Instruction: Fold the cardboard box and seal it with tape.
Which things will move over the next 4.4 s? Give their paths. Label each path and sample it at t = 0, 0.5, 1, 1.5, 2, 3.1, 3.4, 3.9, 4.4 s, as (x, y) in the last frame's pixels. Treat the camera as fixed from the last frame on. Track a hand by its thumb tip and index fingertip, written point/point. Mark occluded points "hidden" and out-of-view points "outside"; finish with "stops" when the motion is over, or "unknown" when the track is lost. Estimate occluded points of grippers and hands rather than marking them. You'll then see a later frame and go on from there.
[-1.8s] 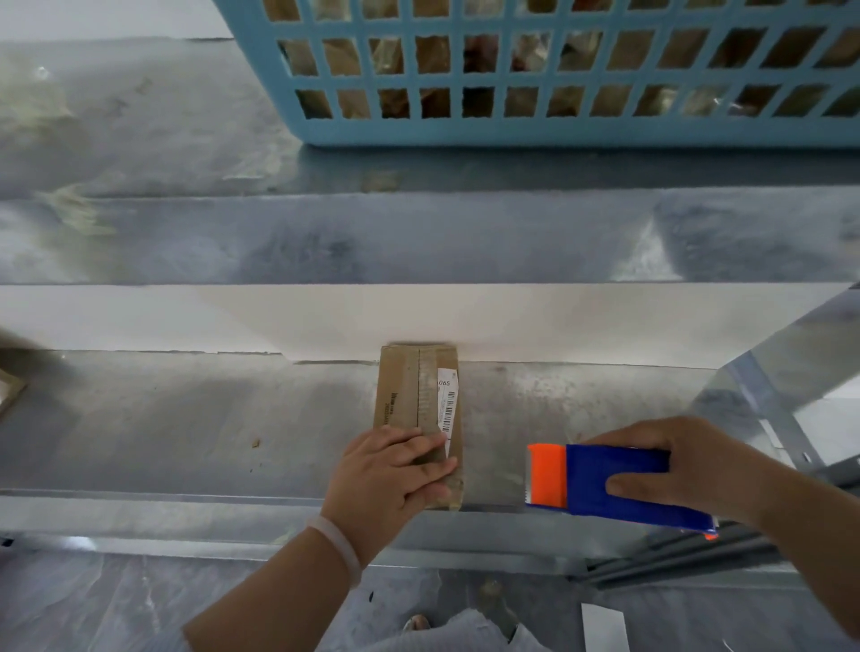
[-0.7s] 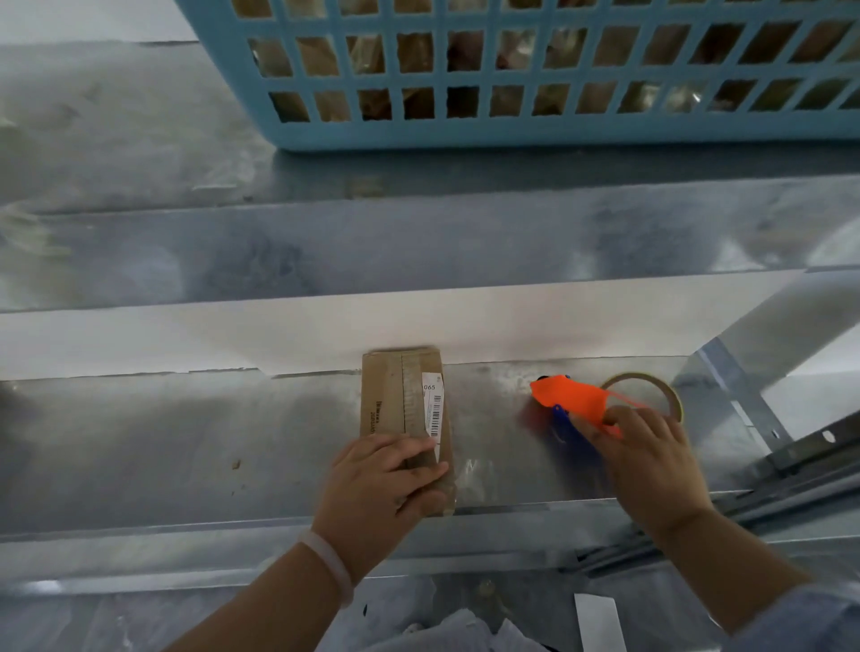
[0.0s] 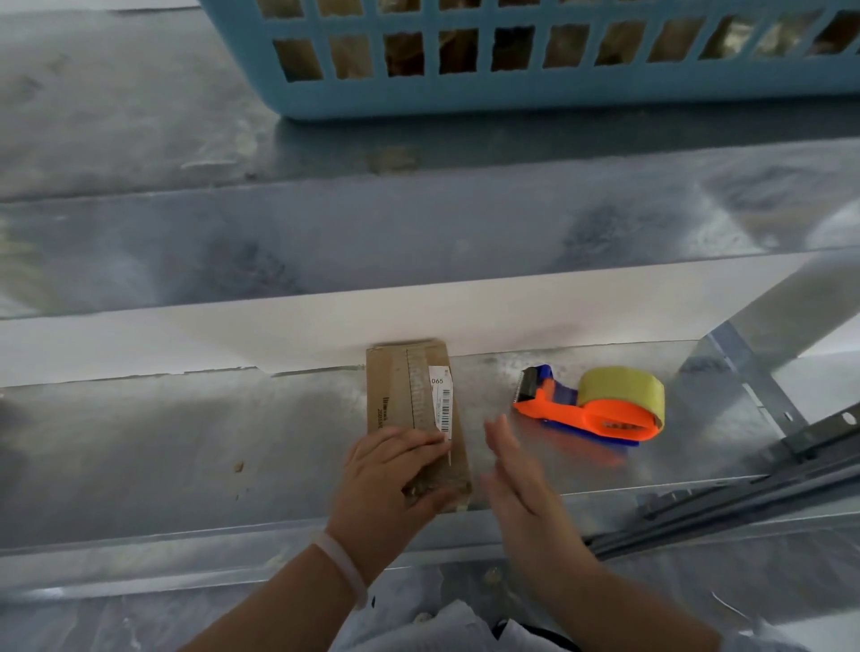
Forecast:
small cardboard box with torn barcode label: (415, 422) (413, 423) (414, 424) (413, 423) (412, 424) (414, 422) (410, 462) (393, 438) (415, 427)
left hand: (456, 488)/(447, 444) (437, 466)/(447, 445) (413, 454)/(370, 415) (384, 451)/(369, 417) (409, 493)/(413, 471) (395, 462)/(384, 416) (354, 417)/(353, 368) (375, 458)/(368, 392) (438, 506)/(411, 437)
right hand: (480, 471)/(488, 417) (454, 456)/(461, 426) (438, 451)/(456, 416) (448, 454)/(446, 416) (445, 490)/(434, 463) (431, 455)/(435, 410) (470, 460)/(432, 423) (417, 461)/(405, 406) (606, 390)/(591, 345)

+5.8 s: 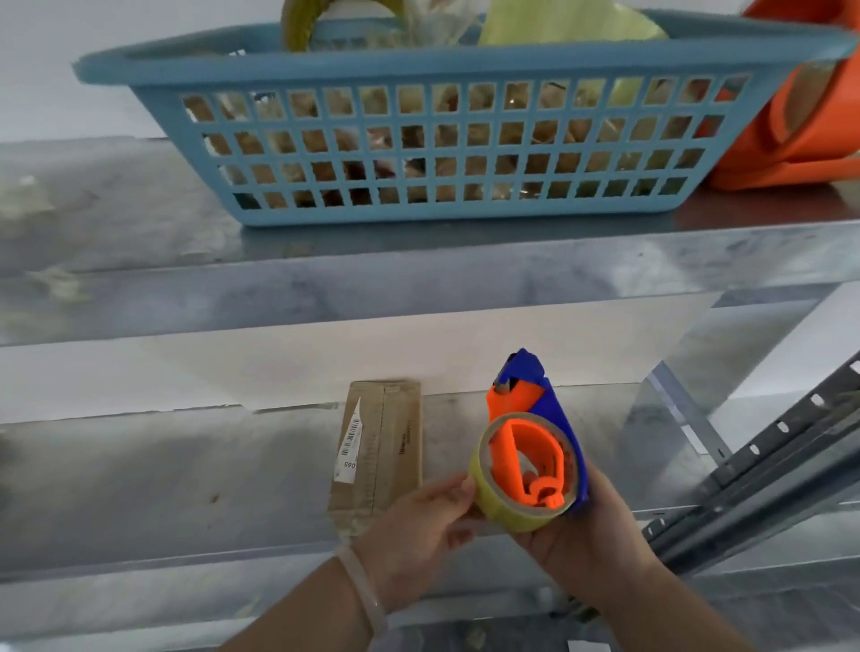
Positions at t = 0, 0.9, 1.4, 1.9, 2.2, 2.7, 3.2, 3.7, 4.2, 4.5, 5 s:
orange and blue tape dispenser: (529, 446) (450, 526) (436, 525) (501, 531) (500, 522) (489, 522) (488, 519) (526, 508) (470, 518) (447, 515) (509, 504)
left hand: (483, 482)/(499, 478) (381, 497)/(399, 493) (356, 480)/(362, 495) (290, 503)/(298, 512) (316, 503)/(324, 515) (323, 500)/(332, 510) (405, 526)/(417, 506) (405, 514)/(416, 501) stops
right hand: (560, 445)/(510, 444) (462, 525)/(433, 487) (449, 527)/(419, 481) (506, 534)/(483, 483) (509, 529)/(484, 492) (494, 522)/(473, 487) (491, 519)/(471, 487) (532, 508)/(505, 471) (459, 507)/(433, 469) (460, 507)/(445, 492) (475, 486)/(447, 468)

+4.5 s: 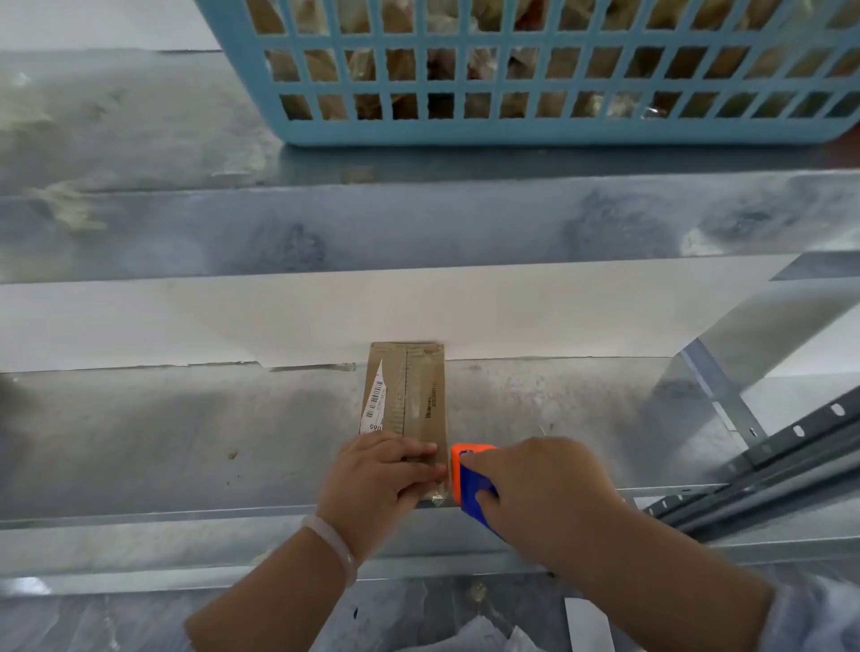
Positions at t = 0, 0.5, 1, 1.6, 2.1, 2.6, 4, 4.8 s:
small cardboard box with torn barcode label: (403, 419) (401, 421) (400, 416) (405, 413) (401, 412) (397, 413) (393, 407) (392, 404)
orange and blue tape dispenser: (477, 484) (549, 476) (691, 448) (585, 396) (540, 410) stops
left hand: (436, 483)/(443, 471) (434, 482)/(443, 471) (434, 475)/(440, 465) (437, 474)/(443, 463) (439, 475)/(442, 461) (428, 470)/(432, 457) (365, 465)/(378, 433) (369, 432)/(380, 415)
right hand: (492, 477)/(474, 461) (512, 458)/(481, 437) (645, 432)/(623, 413) (581, 433)/(568, 397) (511, 477)/(529, 448) (452, 449)/(450, 472) (444, 469)/(430, 435) (435, 433)/(427, 413)

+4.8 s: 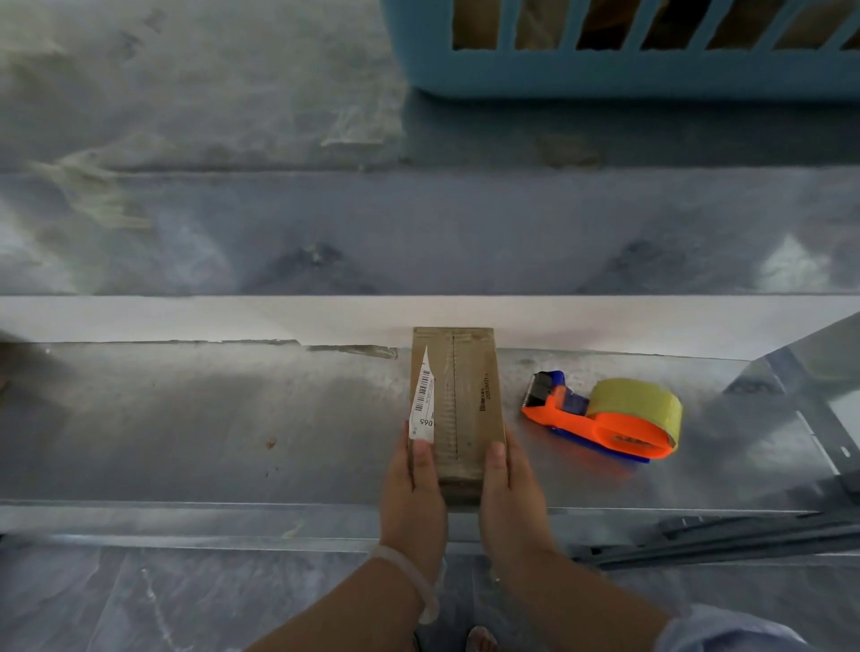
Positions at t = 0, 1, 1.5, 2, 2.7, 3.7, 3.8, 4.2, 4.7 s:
small cardboard box with torn barcode label: (456, 411) (436, 453) (442, 453) (446, 450) (450, 449) (261, 495) (182, 502) outside outside
left hand: (422, 435)/(432, 414) (398, 448)/(374, 400) (433, 431)/(419, 375) (398, 421)/(371, 375) (379, 415)/(375, 380) (175, 551)/(147, 508) (91, 574)/(64, 536) outside outside
right hand: (494, 440)/(483, 414) (476, 452)/(497, 392) (450, 438)/(456, 392) (486, 416)/(506, 364) (504, 410)/(507, 373) (339, 423)/(328, 401) (279, 422)/(268, 400) outside outside

